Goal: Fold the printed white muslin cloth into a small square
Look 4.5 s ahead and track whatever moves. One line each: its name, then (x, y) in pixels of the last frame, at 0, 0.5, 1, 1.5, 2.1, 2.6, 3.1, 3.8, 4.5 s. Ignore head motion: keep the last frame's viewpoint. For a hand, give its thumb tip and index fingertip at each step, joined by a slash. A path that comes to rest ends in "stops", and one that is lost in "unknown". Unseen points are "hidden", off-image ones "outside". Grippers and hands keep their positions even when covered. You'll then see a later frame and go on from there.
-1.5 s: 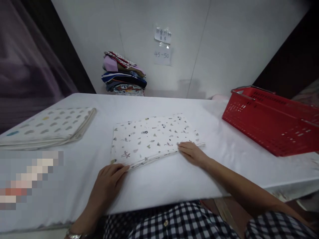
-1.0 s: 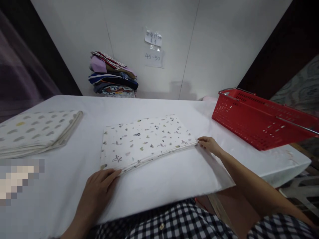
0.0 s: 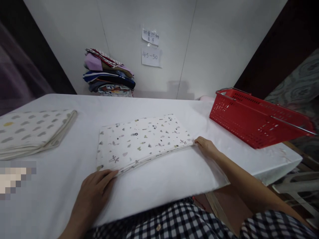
white muslin cloth with small printed figures: (143, 139) (143, 139) (143, 140) (142, 139) (144, 140) (153, 143) (146, 148) (157, 142) (158, 140)
left hand: (114, 180)/(117, 173) (114, 180)/(117, 172) (114, 179)/(117, 173) (114, 180)/(117, 173) (113, 180)/(117, 173) (120, 187)/(125, 182) (105, 180)/(112, 176) (106, 150)/(106, 151) (105, 146)/(109, 145)
right hand: (197, 143)/(194, 144) (195, 142)/(193, 143) (195, 139)/(193, 141) (194, 141)/(194, 142) (188, 140)/(194, 141) unknown

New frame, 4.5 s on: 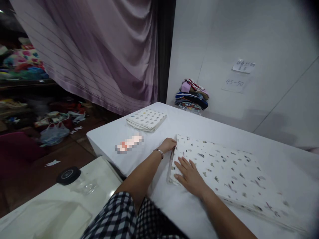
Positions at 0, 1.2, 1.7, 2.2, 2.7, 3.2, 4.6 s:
white muslin cloth with small printed figures: (222, 169) (216, 168) (215, 165) (205, 164) (208, 164) (205, 163) (218, 168)

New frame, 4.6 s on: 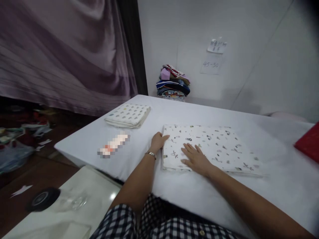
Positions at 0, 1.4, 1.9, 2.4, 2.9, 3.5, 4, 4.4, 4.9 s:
left hand: (168, 136)/(163, 138) (168, 136)/(164, 136) (168, 136)/(164, 136) (166, 137)/(162, 135) (168, 132)/(162, 130) (165, 129)/(161, 124) (171, 133)/(167, 128) (173, 150)/(174, 148) (192, 160)/(192, 157)
right hand: (183, 159)/(181, 147) (168, 167)/(168, 168) (167, 174)/(168, 171) (167, 170)/(167, 172) (167, 171)/(166, 171) (166, 169)/(165, 170) (167, 168)/(166, 167) (178, 176)/(174, 171) (225, 167)/(219, 166)

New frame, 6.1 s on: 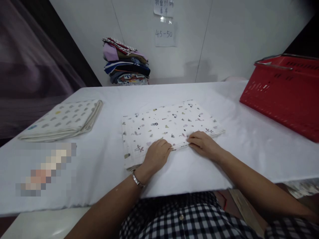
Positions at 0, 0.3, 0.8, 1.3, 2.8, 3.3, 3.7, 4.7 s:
white muslin cloth with small printed figures: (167, 128) (167, 128) (167, 128) (167, 128) (162, 129) (165, 129) (167, 131) (175, 130)
left hand: (172, 148)/(171, 149) (171, 146)/(169, 150) (174, 152)/(171, 149) (174, 153)/(173, 149) (171, 151)/(172, 150) (169, 153)/(171, 152) (171, 154)/(170, 154) (125, 119)/(121, 122)
right hand: (191, 144)/(186, 143) (191, 143)/(186, 142) (193, 142)/(187, 142) (192, 143)/(187, 142) (219, 127)/(223, 130) (222, 130)/(223, 132) unknown

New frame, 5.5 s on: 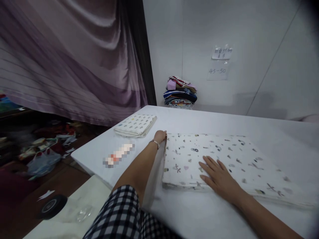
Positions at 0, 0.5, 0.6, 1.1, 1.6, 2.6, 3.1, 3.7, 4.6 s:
white muslin cloth with small printed figures: (218, 163) (217, 162) (218, 162) (218, 163) (216, 160) (209, 158) (207, 160) (215, 162) (210, 161)
left hand: (169, 134)/(167, 134) (167, 136)/(169, 132) (167, 136)/(170, 132) (166, 135)/(168, 132) (170, 147)/(166, 150) (183, 153)/(179, 144) (183, 153)/(180, 145) (184, 155)/(182, 147) (170, 146)/(169, 145)

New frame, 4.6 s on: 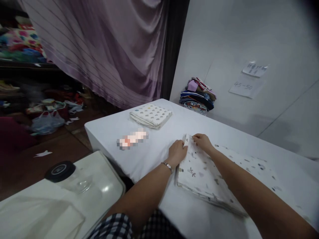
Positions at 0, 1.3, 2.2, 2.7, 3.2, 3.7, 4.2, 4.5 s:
white muslin cloth with small printed figures: (227, 174) (224, 172) (236, 180) (240, 184) (243, 186) stops
left hand: (186, 146)/(184, 145) (185, 146)/(184, 147) (182, 147)/(182, 149) (181, 155)/(180, 156) (182, 190)/(178, 184) (183, 191)/(179, 185) (182, 188)/(184, 184) (182, 189)/(185, 185)
right hand: (193, 137)/(192, 140) (186, 136)/(186, 139) (188, 172)/(184, 162) (190, 192)/(183, 185) (187, 183)/(184, 183) (190, 182)/(187, 185) (192, 181)/(192, 187) (193, 180)/(193, 187)

